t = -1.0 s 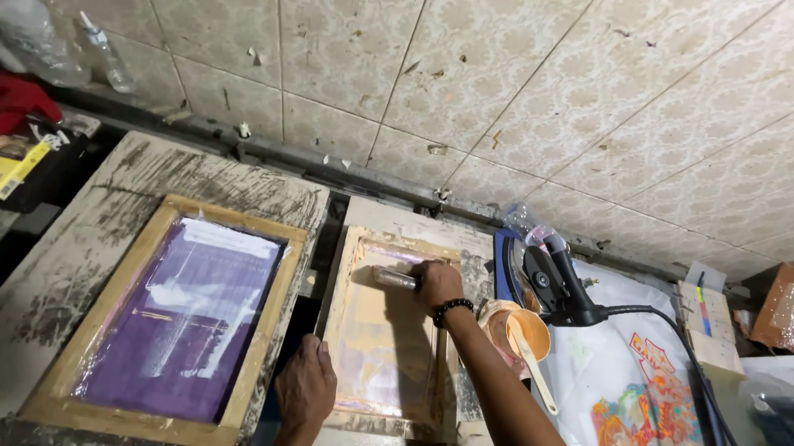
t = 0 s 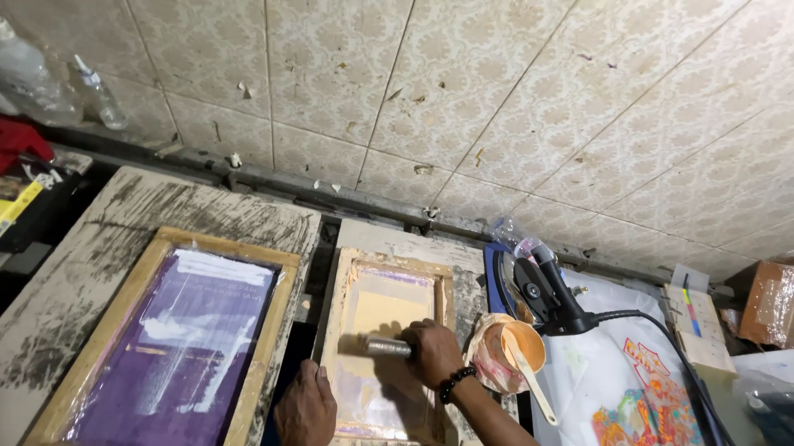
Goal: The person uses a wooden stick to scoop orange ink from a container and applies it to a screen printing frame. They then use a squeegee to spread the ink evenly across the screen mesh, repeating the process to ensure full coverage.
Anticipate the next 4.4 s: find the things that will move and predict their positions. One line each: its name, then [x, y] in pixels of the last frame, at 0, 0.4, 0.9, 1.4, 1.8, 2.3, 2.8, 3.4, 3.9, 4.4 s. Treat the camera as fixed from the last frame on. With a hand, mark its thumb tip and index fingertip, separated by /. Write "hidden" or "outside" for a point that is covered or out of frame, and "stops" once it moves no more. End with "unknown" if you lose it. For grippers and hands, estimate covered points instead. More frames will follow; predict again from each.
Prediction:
metal-handled squeegee: [396, 348] [384, 295] [384, 349] [394, 338] [399, 298] [398, 324] [398, 324] [380, 377] [377, 345] [398, 287]
right hand: [408, 336]/[400, 335] [401, 292]/[391, 289] [402, 346]/[394, 345] [411, 328]/[401, 328] [414, 304]/[412, 304] [410, 316]/[405, 319] [412, 315]/[405, 318] [394, 365]/[385, 366] [388, 350]/[385, 334] [413, 290]/[404, 282]

